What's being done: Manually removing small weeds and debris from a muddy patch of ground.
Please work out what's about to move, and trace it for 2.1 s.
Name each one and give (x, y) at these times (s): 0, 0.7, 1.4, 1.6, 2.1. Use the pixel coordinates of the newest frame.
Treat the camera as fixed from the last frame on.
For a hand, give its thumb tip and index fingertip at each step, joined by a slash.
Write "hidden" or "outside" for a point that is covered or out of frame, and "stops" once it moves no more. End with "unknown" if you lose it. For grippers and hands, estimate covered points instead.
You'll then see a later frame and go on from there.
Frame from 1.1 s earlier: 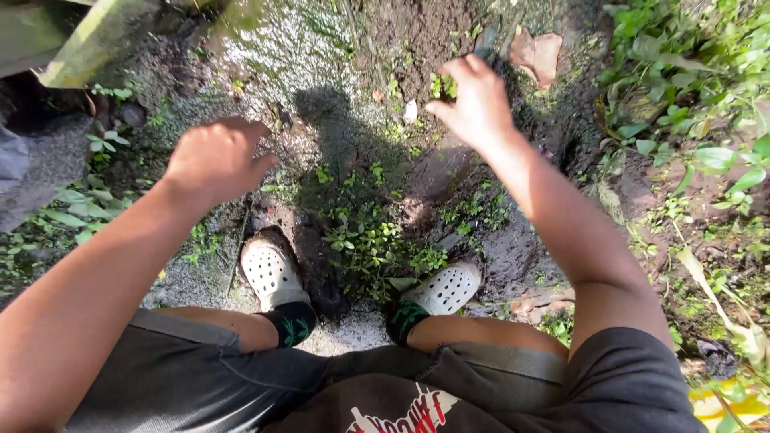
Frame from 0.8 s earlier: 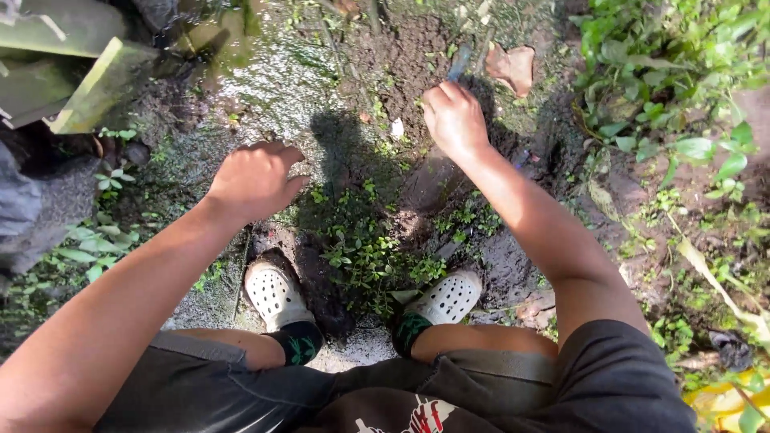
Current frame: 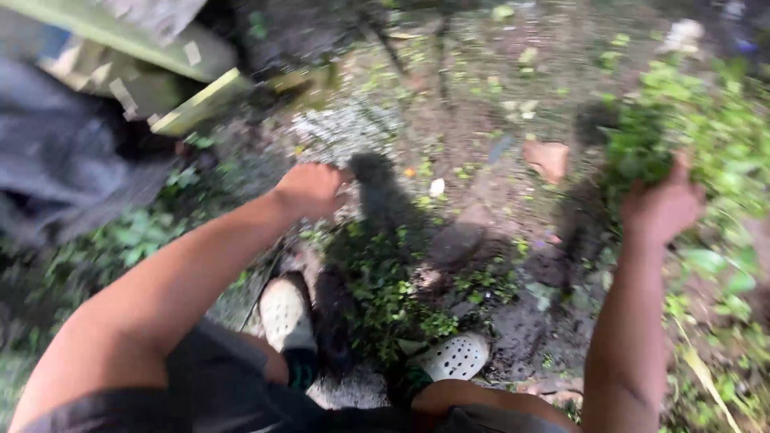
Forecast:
left hand: (348, 194)/(346, 180) (245, 212)/(238, 198) (149, 276)/(148, 268) (129, 335)/(138, 319) outside
right hand: (645, 185)/(675, 153) (531, 151)/(536, 130) (439, 209)/(434, 195) (458, 320)/(465, 293) outside

